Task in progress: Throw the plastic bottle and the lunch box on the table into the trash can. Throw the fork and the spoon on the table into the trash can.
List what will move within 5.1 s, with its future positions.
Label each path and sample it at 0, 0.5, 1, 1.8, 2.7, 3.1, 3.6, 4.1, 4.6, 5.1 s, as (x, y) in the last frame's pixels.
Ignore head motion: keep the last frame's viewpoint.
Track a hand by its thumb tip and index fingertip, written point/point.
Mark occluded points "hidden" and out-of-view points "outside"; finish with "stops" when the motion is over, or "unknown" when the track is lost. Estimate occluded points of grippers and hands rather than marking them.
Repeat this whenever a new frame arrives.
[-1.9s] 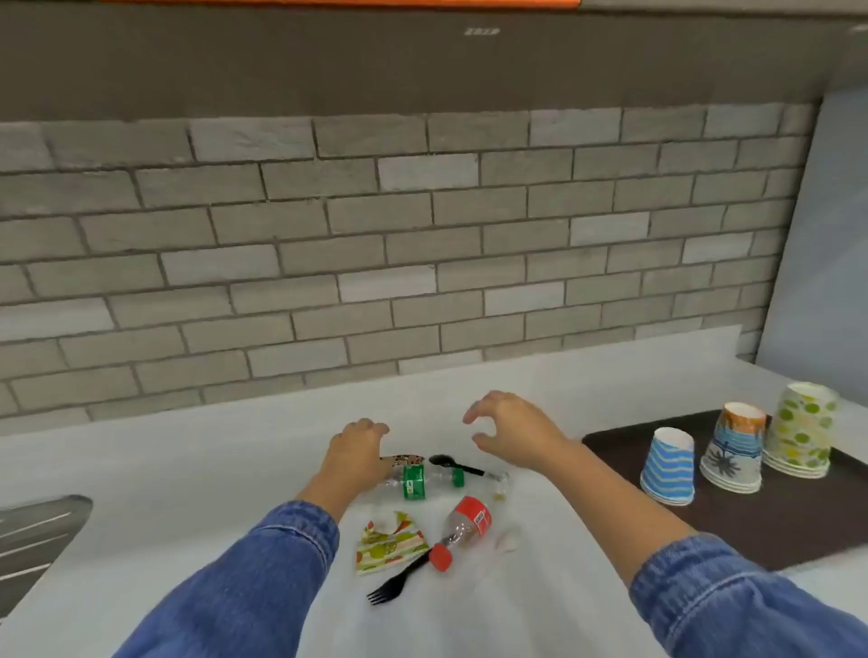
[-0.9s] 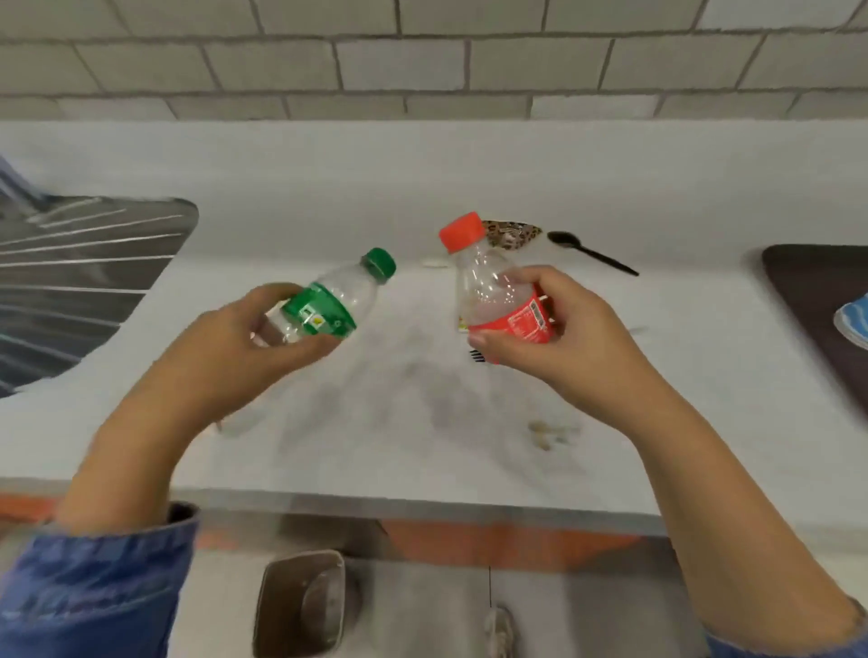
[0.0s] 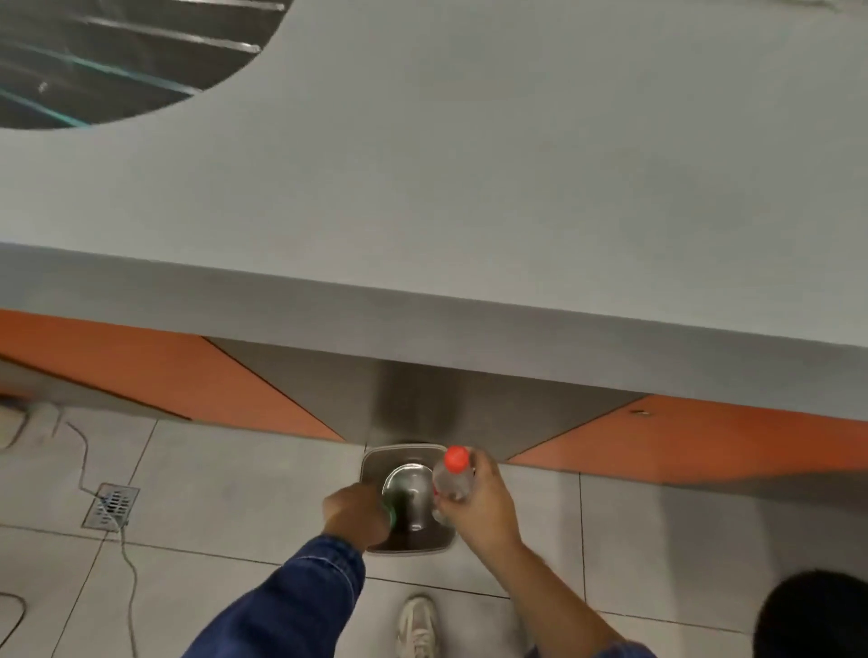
green-capped plastic bottle: (389, 516) (415, 496) (415, 496) (415, 496) (415, 496) hidden hidden hidden hidden hidden
red-capped plastic bottle: (453, 482) (427, 489) stops
crushed fruit-print paper container: outside outside outside outside (551, 333) (380, 497) (390, 484) hidden hidden hidden
crushed leopard-print paper container: outside outside outside (845, 4) (649, 267) (466, 474) hidden hidden hidden hidden
left hand: (386, 511)/(376, 508) (394, 476)/(391, 458) (853, 191)/(832, 207) outside (555, 378)/(555, 235) (390, 504)/(368, 463) (387, 501)/(384, 475) outside outside outside
right hand: (432, 499)/(452, 457) (424, 488)/(446, 440) outside/(825, 375) outside (832, 144)/outside (451, 471)/(450, 466) (419, 495)/(437, 459) outside outside outside

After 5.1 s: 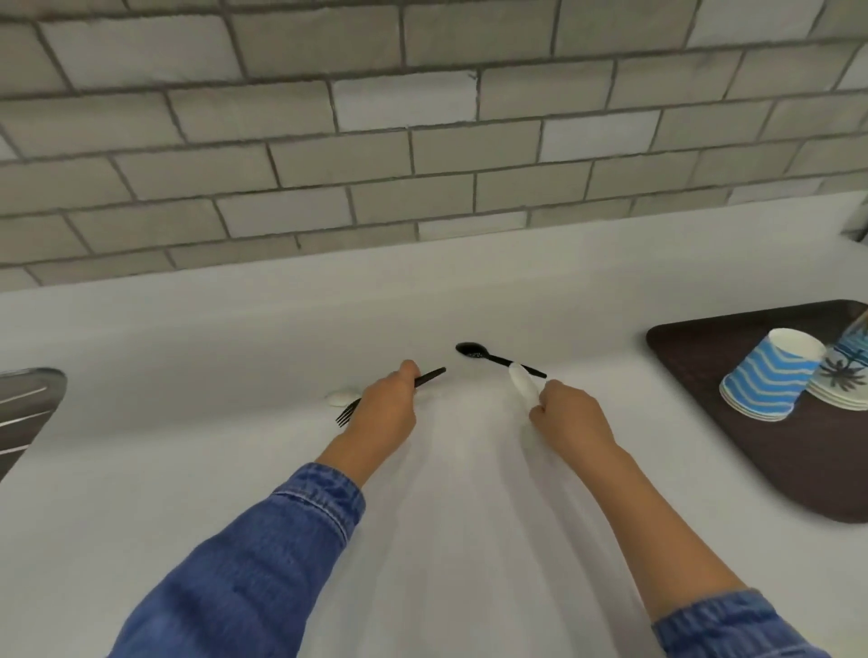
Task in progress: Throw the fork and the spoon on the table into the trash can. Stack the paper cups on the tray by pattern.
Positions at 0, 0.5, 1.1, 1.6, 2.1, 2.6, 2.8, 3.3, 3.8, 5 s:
black plastic fork: (389, 393) (354, 419) outside outside hidden hidden hidden hidden hidden hidden
black plastic spoon: (498, 360) (482, 360) (156, 627) outside hidden hidden hidden hidden hidden hidden
white plastic spoon: (343, 397) (252, 475) outside outside hidden hidden hidden hidden hidden hidden
white plastic spoon: (526, 387) (492, 353) outside outside hidden hidden hidden hidden hidden hidden
left hand: (406, 389)/(412, 377) (394, 422)/(380, 415) outside outside outside outside outside outside outside outside
right hand: (546, 408)/(548, 415) (498, 366)/(517, 365) outside outside outside outside outside outside outside outside

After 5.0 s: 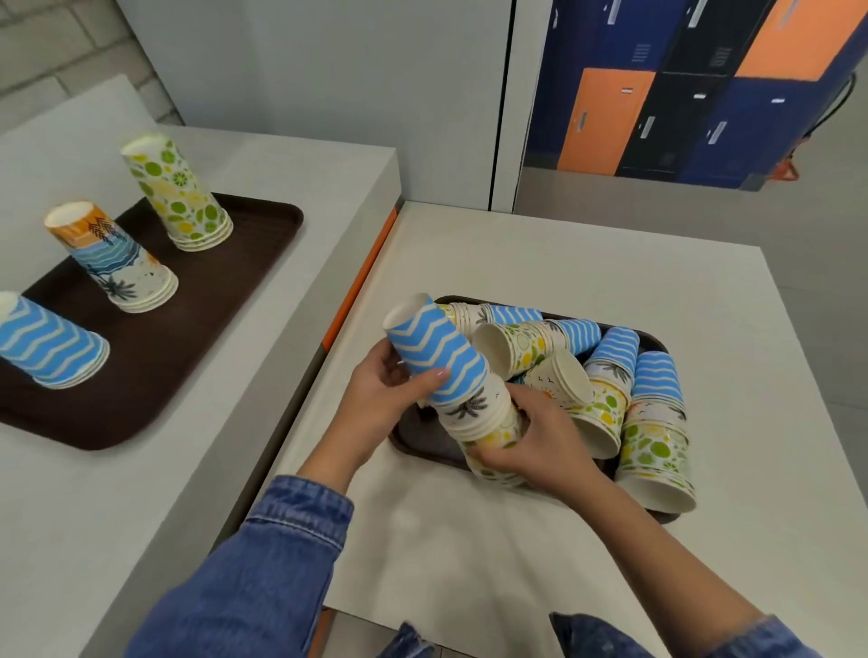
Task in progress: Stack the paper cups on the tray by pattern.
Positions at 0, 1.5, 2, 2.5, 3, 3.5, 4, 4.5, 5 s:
blue wave-pattern paper cups: (434, 350) (443, 417) hidden hidden hidden (451, 418) stops
palm-pattern paper cups: (473, 407) (546, 347) (527, 350) (514, 364) (512, 372) (469, 350) (498, 412) (498, 421) (483, 416)
green citrus-pattern paper cups: (498, 444) (548, 446) (547, 447) (554, 463) (552, 454) (576, 428) (595, 433) (574, 441) (555, 436)
left hand: (448, 378)/(432, 340) (472, 442)/(424, 390) (564, 382)/(533, 334) (558, 389)/(509, 348) (550, 389)/(510, 353) (510, 360)/(467, 333) (533, 439)/(482, 393) (533, 457)/(470, 383) (453, 360)/(453, 341)
right hand: (467, 449)/(477, 393) (527, 442)/(551, 387) (525, 444)/(541, 386) (523, 468)/(542, 409) (519, 456)/(541, 392) (539, 459)/(580, 405) (553, 463)/(604, 411) (538, 470)/(590, 422) (527, 461)/(572, 411)

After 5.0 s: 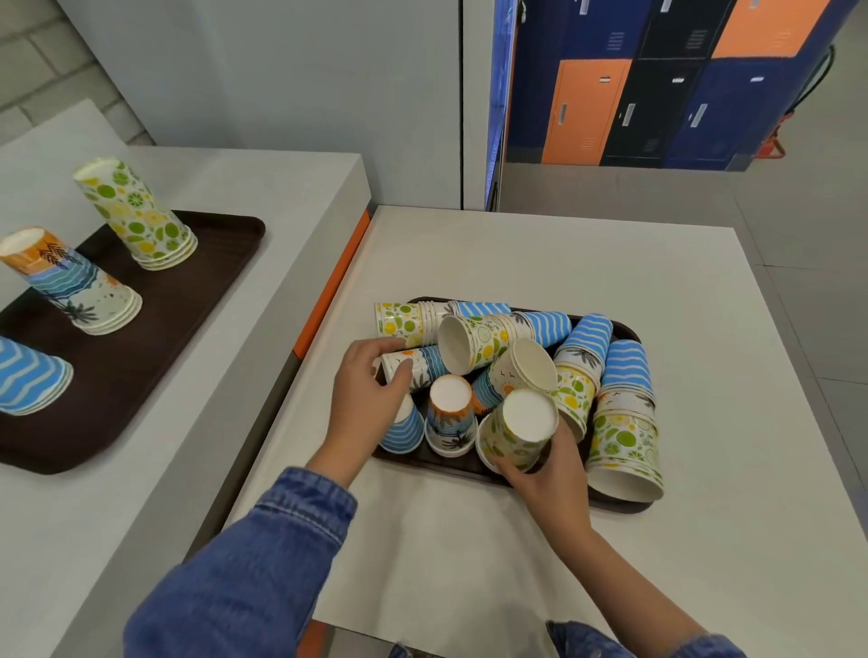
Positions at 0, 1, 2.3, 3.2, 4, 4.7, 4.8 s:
palm-pattern paper cup: (415, 366) (426, 348) (388, 302) (453, 412) hidden hidden hidden
palm-pattern paper cup: (514, 374) (475, 373) (512, 337) (475, 309) (431, 391) (441, 407) (441, 407)
left hand: (408, 362)/(406, 343) (416, 349)/(424, 352) (435, 327)/(406, 302) (448, 433)/(406, 375) (359, 324)/(358, 308) (383, 306)/(383, 293) (383, 312)/(380, 313)
right hand: (493, 459)/(536, 406) (491, 360)/(494, 361) (513, 353)/(522, 320) (464, 329)/(487, 297) (411, 409)/(446, 360) (472, 325)/(481, 283) (473, 284)/(478, 261)

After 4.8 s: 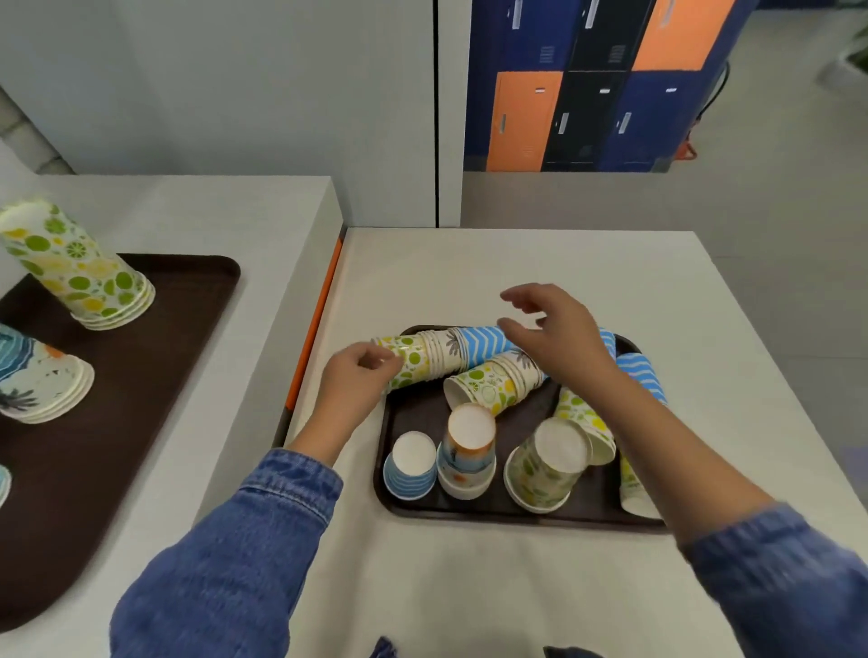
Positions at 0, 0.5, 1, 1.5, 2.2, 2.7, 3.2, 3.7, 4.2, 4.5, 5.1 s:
blue wave-pattern paper cups: (484, 345) (479, 342) (492, 313) (508, 353) (537, 394) (640, 377) (655, 362) (653, 330) (561, 197) (509, 166) (382, 191)
palm-pattern paper cups: (445, 351) (445, 349) (454, 294) (484, 297) (520, 325) (563, 336) (590, 343) (575, 338) (536, 293) (470, 283) (384, 312)
green citrus-pattern paper cups: (403, 360) (401, 360) (399, 266) (440, 225) (484, 229) (478, 288) (504, 320) (511, 343) (509, 355) (462, 363) (392, 386)
left hand: (399, 356)/(393, 356) (399, 374)/(390, 388) (432, 319)/(402, 304) (479, 259)/(399, 211) (541, 261)/(494, 234) (513, 292)/(502, 296) (551, 322)/(521, 319) (527, 385)/(511, 288) (544, 362)/(487, 311) (496, 364)/(455, 315) (421, 391)/(382, 338)
right hand: (502, 320)/(501, 294) (477, 366)/(464, 333) (475, 338)/(477, 294) (479, 360)/(497, 318) (511, 390)/(533, 343) (668, 378)/(628, 348) (659, 346)/(657, 340) (652, 309)/(643, 308) (575, 177)/(570, 159) (500, 138)/(496, 129) (356, 169)/(370, 125)

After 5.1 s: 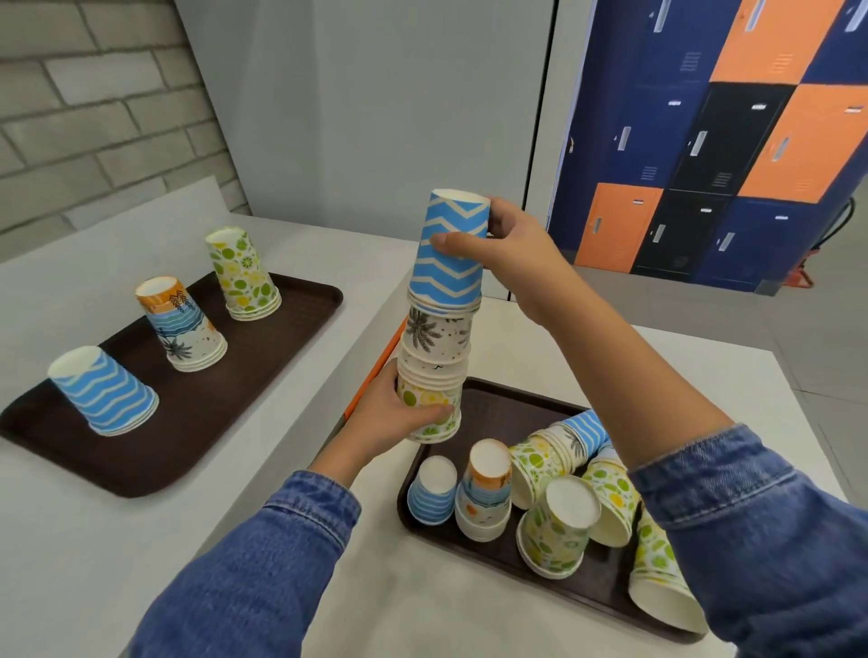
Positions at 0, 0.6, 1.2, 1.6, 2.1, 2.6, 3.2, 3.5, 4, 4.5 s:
blue wave-pattern paper cups: (450, 252) (481, 289) (421, 484) (432, 487) stops
palm-pattern paper cups: (437, 342) (379, 334) (375, 314) (397, 315) (452, 329) (471, 336) (548, 325) (500, 446) (493, 475) (487, 474)
green citrus-pattern paper cups: (430, 404) (368, 419) (366, 405) (372, 409) (403, 426) (409, 416) (387, 399) (376, 374) (417, 367) (599, 442)
left hand: (451, 411)/(431, 363) (390, 420)/(367, 384) (385, 402)/(360, 361) (396, 411)/(370, 368) (427, 437)/(405, 395) (438, 440)/(411, 398) (402, 434)/(375, 396) (400, 408)/(366, 374) (446, 400)/(400, 349) (634, 497)/(583, 427)
right hand: (435, 236)/(452, 212) (466, 269)/(505, 239) (408, 476)/(428, 440) (383, 357)/(444, 303) (438, 312)/(458, 294) (463, 317)/(478, 303) (542, 304)/(554, 297) (477, 449)/(510, 405) (471, 481)/(502, 435) (657, 413)/(643, 376)

